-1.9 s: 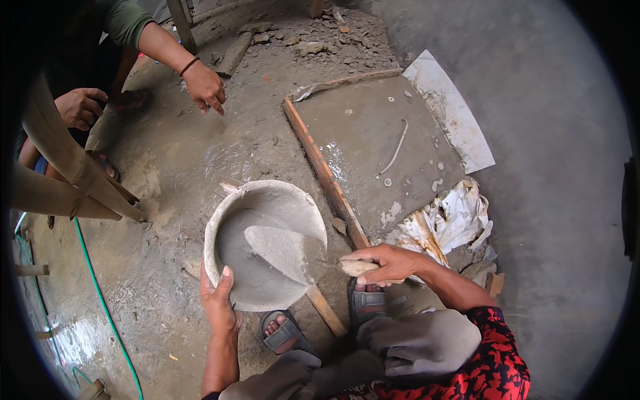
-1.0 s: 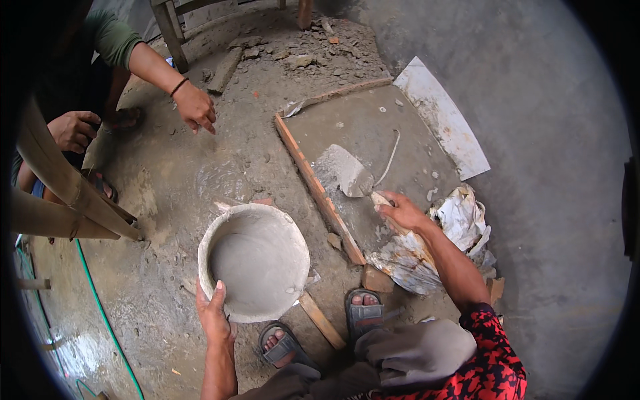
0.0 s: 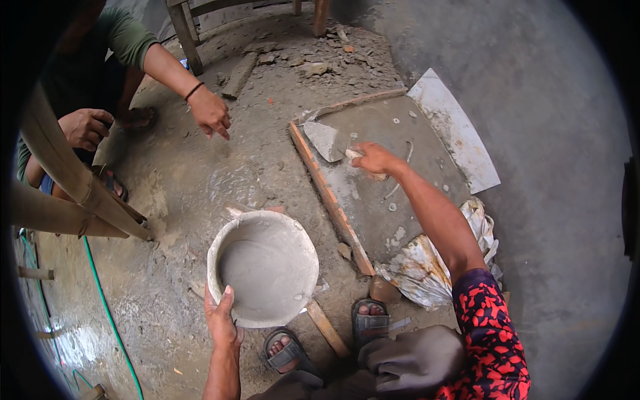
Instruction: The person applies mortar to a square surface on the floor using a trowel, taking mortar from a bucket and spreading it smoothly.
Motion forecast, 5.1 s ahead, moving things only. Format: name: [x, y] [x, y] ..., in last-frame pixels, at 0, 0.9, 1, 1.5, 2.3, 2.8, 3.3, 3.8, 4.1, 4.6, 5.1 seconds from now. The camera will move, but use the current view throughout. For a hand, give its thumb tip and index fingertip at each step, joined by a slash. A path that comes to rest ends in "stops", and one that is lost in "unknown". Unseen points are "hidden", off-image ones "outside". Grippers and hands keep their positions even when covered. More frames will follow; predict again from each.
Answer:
wooden-handled trowel: [337, 148] [353, 152] [356, 149] [361, 160] [387, 235] [386, 237] [401, 174] [402, 166] [404, 161] [389, 176] [412, 159]
right hand: [352, 161]/[351, 149] [367, 168]/[367, 156] [371, 173]/[371, 161] [380, 182]/[380, 168] [409, 263]/[409, 243] [406, 268]/[405, 246] [420, 208]/[421, 187] [422, 201]/[422, 182] [420, 196]/[419, 178] [417, 209]/[414, 190] [425, 199]/[425, 179]

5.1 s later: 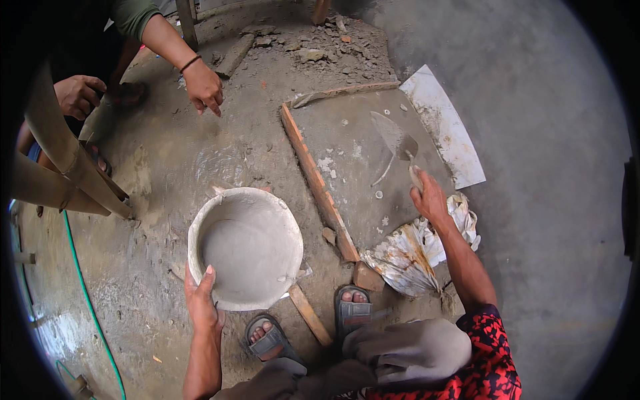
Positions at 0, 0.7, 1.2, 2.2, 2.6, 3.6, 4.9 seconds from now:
wooden-handled trowel: [404, 149] [388, 148] [289, 234] [332, 227] [387, 166] [370, 130] [357, 121]
left hand: [211, 268]/[200, 250] [219, 269]/[204, 248] [244, 276]/[222, 240] [210, 273]/[197, 252] stops
right hand: [414, 189]/[415, 169] [410, 197]/[409, 174] [335, 249]/[324, 236] [376, 256]/[365, 237] [400, 190]/[398, 180] [383, 146]/[380, 143] [367, 132]/[366, 130]

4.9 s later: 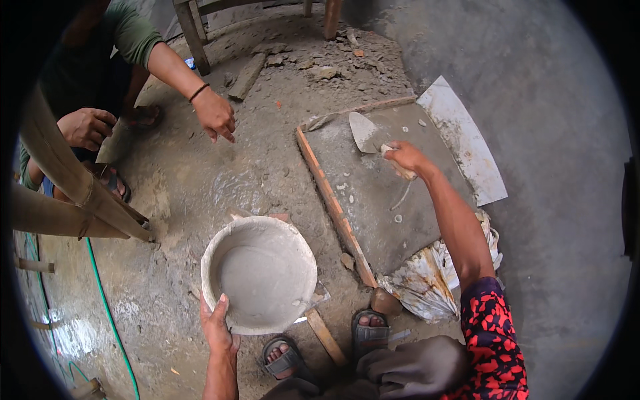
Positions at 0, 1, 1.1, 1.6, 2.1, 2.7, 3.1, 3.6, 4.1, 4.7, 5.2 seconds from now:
cement-coated bucket: [259, 275] [263, 273] [252, 279] [255, 281] [274, 295] [274, 283] [267, 282] stops
wooden-handled trowel: [374, 142] [419, 132] [402, 137] [302, 244] [307, 285] [367, 237] [433, 172] [425, 151] [416, 130] [412, 124] [382, 137]
left hand: [225, 297]/[212, 278] [229, 296]/[216, 276] [225, 299]/[214, 280] [255, 297]/[232, 266] [267, 320]/[252, 280] [238, 304]/[223, 280] [231, 302]/[217, 282] stops
right hand: [385, 153]/[384, 150] [419, 143]/[419, 141] [415, 160]/[412, 153] [345, 269]/[336, 250] [347, 295]/[334, 279] [404, 270]/[395, 250] [440, 196]/[439, 189] [431, 169]/[429, 165] [419, 143]/[417, 143] [417, 136]/[415, 136] [397, 147]/[395, 145]

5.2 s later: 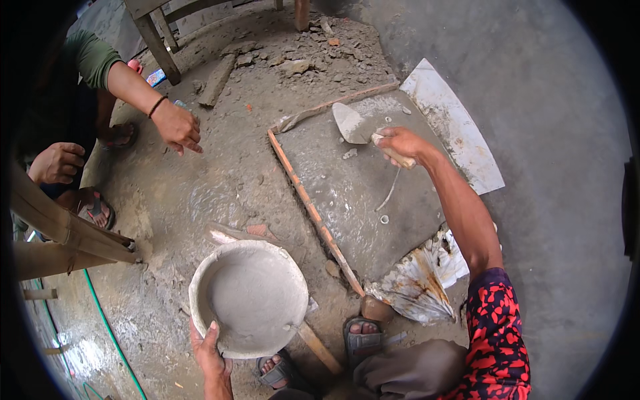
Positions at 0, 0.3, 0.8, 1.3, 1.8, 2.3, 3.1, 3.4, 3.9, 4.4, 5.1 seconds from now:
cement-coated bucket: [249, 299] [247, 300] [248, 299] [253, 296] [265, 302] [249, 298] [249, 297] [247, 298] [248, 301] [244, 299] [268, 304]
wooden-handled trowel: [361, 131] [363, 127] [363, 138] [285, 265] [281, 313] [432, 188] [441, 141] [426, 120] [408, 137] [288, 267] [299, 312]
left hand: [216, 325]/[200, 305] [216, 326]/[200, 305] [216, 324]/[201, 304] [231, 323]/[204, 292] [235, 331]/[211, 300] [214, 322]/[200, 302] [213, 324]/[198, 305] [213, 324]/[197, 304] [220, 323]/[204, 304] [240, 329]/[213, 294] [231, 327]/[216, 301]
right hand: [378, 141]/[377, 138] [377, 143]/[375, 140] [380, 160]/[378, 151] [324, 291]/[315, 274] [329, 324]/[311, 308] [442, 219]/[441, 205] [440, 157]/[439, 159] [433, 131]/[432, 133] [432, 168]/[425, 155] [329, 294]/[318, 279] [348, 330]/[334, 310]

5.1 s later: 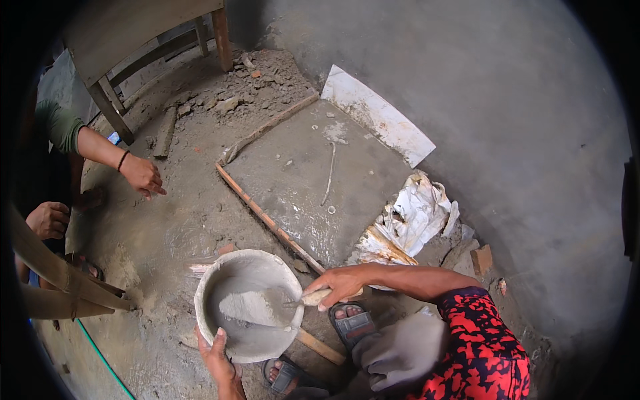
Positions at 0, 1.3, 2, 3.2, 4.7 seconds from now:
cement-coated bucket: [249, 305] [238, 314] [238, 311] [238, 305] [233, 310]
wooden-handled trowel: [278, 306] [337, 113] [334, 111] [288, 186] [299, 218]
left hand: [222, 332]/[205, 315] [210, 342]/[195, 332] [212, 339]/[196, 328] [215, 334]/[198, 319] [211, 339]/[194, 325]
right hand: [326, 309]/[309, 298] [341, 120]/[341, 123] [338, 118]/[340, 121] [337, 197]/[321, 185] [340, 236]/[327, 221]

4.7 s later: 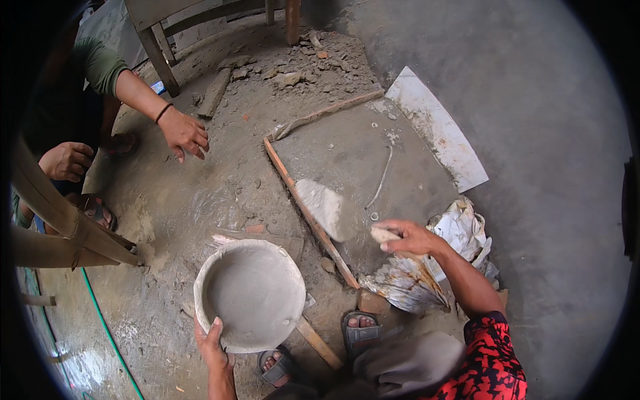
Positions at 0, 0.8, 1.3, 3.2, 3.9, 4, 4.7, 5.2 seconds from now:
cement-coated bucket: [250, 296] [250, 298] [252, 296] [243, 286] [240, 316] [249, 319] [246, 304] [248, 304]
wooden-handled trowel: [343, 219] [375, 127] [362, 137] [318, 264] [277, 305] [274, 310] [375, 253] [373, 214]
left hand: [220, 321]/[204, 301] [222, 324]/[206, 306] [222, 323]/[206, 304] [223, 317]/[201, 290] [247, 334]/[235, 297] [239, 332]/[225, 293] [218, 324]/[202, 298] [218, 326]/[200, 299]
right hand: [381, 249]/[370, 229] [386, 139]/[385, 139] [374, 148]/[374, 145] [373, 276]/[356, 250] [319, 316]/[303, 299] [316, 321]/[300, 303] [398, 289]/[395, 266] [390, 247]/[390, 232]

